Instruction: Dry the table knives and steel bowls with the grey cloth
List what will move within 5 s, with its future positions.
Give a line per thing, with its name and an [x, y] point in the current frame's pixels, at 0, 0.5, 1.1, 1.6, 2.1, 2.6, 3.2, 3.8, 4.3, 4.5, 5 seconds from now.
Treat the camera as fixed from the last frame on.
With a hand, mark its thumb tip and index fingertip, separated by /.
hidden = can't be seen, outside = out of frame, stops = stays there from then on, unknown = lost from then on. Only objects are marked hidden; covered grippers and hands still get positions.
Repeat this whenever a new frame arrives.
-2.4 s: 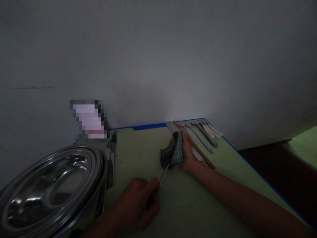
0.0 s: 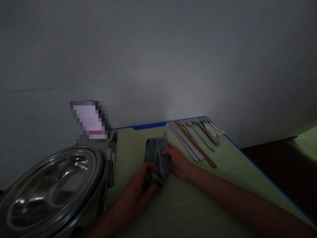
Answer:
grey cloth: [157, 159] [156, 159] [156, 160] [159, 161] [160, 161] [160, 161] [160, 162] [161, 162] [160, 162] [161, 162] [163, 157]
steel table knife: [158, 159] [157, 160] [158, 161] [162, 158] [163, 158] [163, 158] [162, 158] [162, 160] [161, 160] [161, 160] [161, 175]
left hand: [156, 181]/[158, 174] [153, 185]/[160, 178] [152, 189]/[159, 182] [154, 190]/[160, 182] [157, 185]/[164, 180] [159, 184]/[161, 182] [159, 183]/[162, 182] [162, 185]/[163, 181] [162, 185]/[163, 182] [162, 190]/[163, 183] [154, 208]/[164, 202]
right hand: [161, 152]/[159, 146] [156, 152]/[155, 144] [160, 145]/[157, 145] [159, 145]/[156, 147] [160, 144]/[157, 145] [160, 142]/[158, 144] [160, 143]/[157, 144] [165, 137]/[156, 146] [160, 143]/[158, 147] [159, 143]/[158, 147] [169, 135]/[162, 139]

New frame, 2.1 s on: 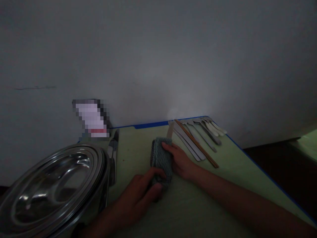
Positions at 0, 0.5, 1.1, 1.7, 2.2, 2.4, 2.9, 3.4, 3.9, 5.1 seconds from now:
grey cloth: [161, 161] [161, 160] [161, 161] [162, 161] [161, 162] [162, 161] [164, 156] [170, 152] stops
steel table knife: [164, 157] [164, 158] [163, 158] [163, 159] [162, 159] [162, 159] [162, 174] [165, 172] stops
left hand: [158, 184]/[165, 179] [160, 183]/[161, 181] [160, 182]/[163, 182] [163, 184]/[164, 180] [162, 184]/[164, 181] [163, 189]/[164, 182] [155, 207]/[165, 201] [157, 205]/[175, 190] [157, 203]/[167, 167] [157, 203]/[170, 168]
right hand: [161, 143]/[158, 144] [161, 142]/[159, 144] [161, 142]/[158, 143] [166, 136]/[157, 145] [161, 143]/[159, 146] [160, 142]/[159, 146] [170, 135]/[163, 138] [174, 131]/[169, 139] [169, 132]/[166, 137] [169, 132]/[164, 137]

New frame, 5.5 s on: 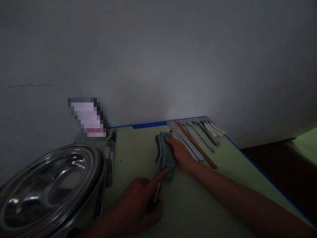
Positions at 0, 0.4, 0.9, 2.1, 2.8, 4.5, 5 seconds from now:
grey cloth: [165, 155] [165, 155] [159, 160] [160, 158] [162, 153] hidden [167, 149]
left hand: [155, 202]/[169, 170] [155, 203]/[169, 172] [156, 205]/[170, 175] [156, 199]/[169, 170] [155, 202]/[172, 179] [163, 218]/[162, 221] [164, 209]/[174, 210]
right hand: [165, 138]/[161, 140] [165, 137]/[160, 139] [158, 147]/[157, 151] [162, 139]/[159, 147] [167, 135]/[161, 140] unknown

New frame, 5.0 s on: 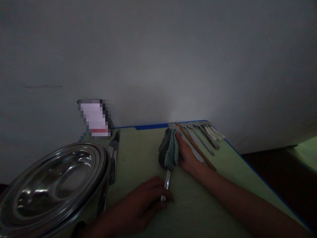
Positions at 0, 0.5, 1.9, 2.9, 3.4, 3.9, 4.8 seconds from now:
grey cloth: [169, 150] [165, 155] [165, 157] [173, 147] [193, 115] [174, 117] [176, 168]
steel table knife: [169, 169] [167, 157] [165, 153] [170, 166] [171, 142] [172, 118] [148, 158]
left hand: [165, 206]/[174, 208] [164, 192]/[173, 172] [162, 183]/[167, 176] [159, 211]/[168, 209] [149, 175]/[146, 162] [125, 106]/[133, 123] [134, 158]/[125, 173]
right hand: [176, 132]/[169, 137] [169, 137]/[165, 146] [168, 140]/[166, 143] [178, 132]/[173, 136] [197, 100]/[197, 105] [168, 93]/[165, 109] [151, 168]/[156, 170]

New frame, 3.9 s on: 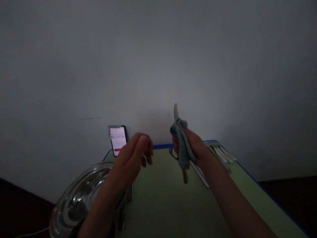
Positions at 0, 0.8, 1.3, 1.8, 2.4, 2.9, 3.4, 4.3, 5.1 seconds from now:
grey cloth: [182, 142] [185, 186] [207, 171] [205, 174] [191, 178] [193, 179] [191, 181] [188, 181] [210, 166]
steel table knife: [181, 143] [163, 175] [165, 164] [169, 163] [174, 165] [180, 166] [183, 167] [184, 168] [161, 154]
left hand: [150, 138]/[153, 148] [153, 175]/[147, 187] [139, 165]/[134, 183] [149, 163]/[144, 171] [163, 163]/[163, 169] [157, 162]/[155, 163] [163, 164]/[164, 167] [167, 165]/[168, 169] [133, 157]/[130, 164]
right hand: [177, 126]/[175, 135] [166, 184]/[169, 187] [192, 165]/[193, 169] [187, 167]/[189, 169] [172, 172]/[178, 175] [174, 172]/[176, 174] [172, 174]/[175, 177] [169, 175]/[174, 177] [194, 159]/[193, 162]

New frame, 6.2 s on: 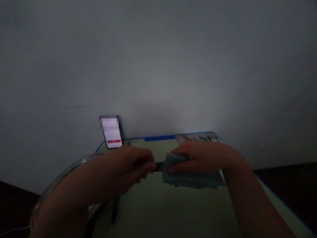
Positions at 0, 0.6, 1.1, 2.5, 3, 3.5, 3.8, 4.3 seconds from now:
grey cloth: [190, 174] [186, 175] [195, 166] [199, 164] [198, 167] [194, 167] [206, 162] [205, 160]
steel table knife: [166, 166] [167, 164] [168, 153] [165, 146] [166, 154] [164, 150] [159, 148] [166, 144]
left hand: [154, 168]/[151, 176] [156, 164]/[153, 172] [147, 153]/[145, 159] [136, 143]/[138, 143] [148, 156]/[147, 158] [148, 147]/[150, 149] [135, 146]/[138, 148] [144, 150]/[142, 141]
right hand: [170, 174]/[170, 176] [164, 173]/[167, 174] [175, 163]/[177, 163] [177, 158]/[179, 159] [176, 164]/[180, 164] [172, 162]/[176, 162] [185, 154]/[188, 158] [182, 150]/[189, 161]

